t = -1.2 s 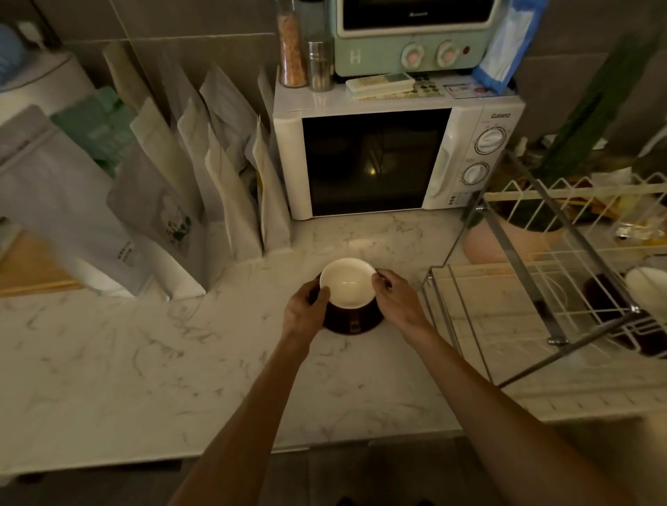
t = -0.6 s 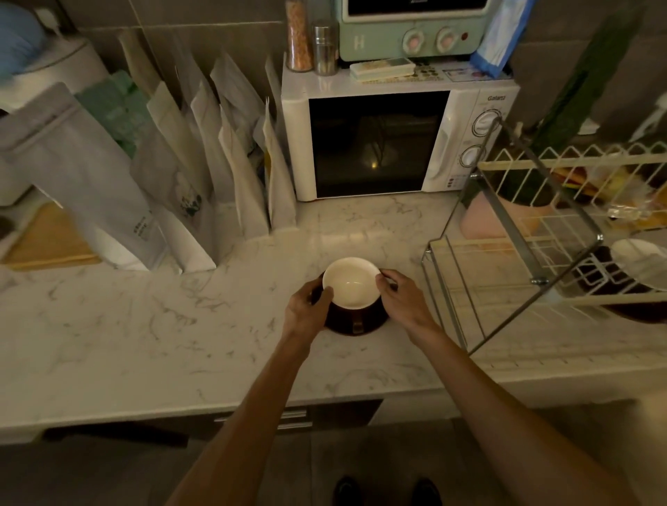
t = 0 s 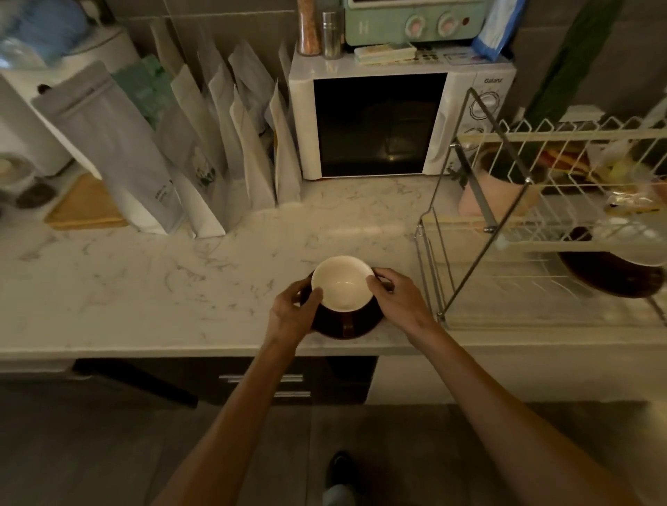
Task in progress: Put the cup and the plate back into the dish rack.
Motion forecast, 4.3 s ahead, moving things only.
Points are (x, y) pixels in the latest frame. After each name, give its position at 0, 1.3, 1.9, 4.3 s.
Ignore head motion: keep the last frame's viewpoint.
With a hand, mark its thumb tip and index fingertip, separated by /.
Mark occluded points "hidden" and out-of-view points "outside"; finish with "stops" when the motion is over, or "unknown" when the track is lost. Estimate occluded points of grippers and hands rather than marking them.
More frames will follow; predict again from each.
brown cup with white inside on dark saucer: (344, 295) (543, 352) (526, 277) (501, 255)
left hand: (321, 287)/(311, 276) (528, 344)/(505, 321) (510, 260)/(496, 249) (613, 258)/(586, 255)
right hand: (368, 275)/(367, 269) (602, 339)/(584, 320) (568, 257)/(556, 255) outside/(647, 256)

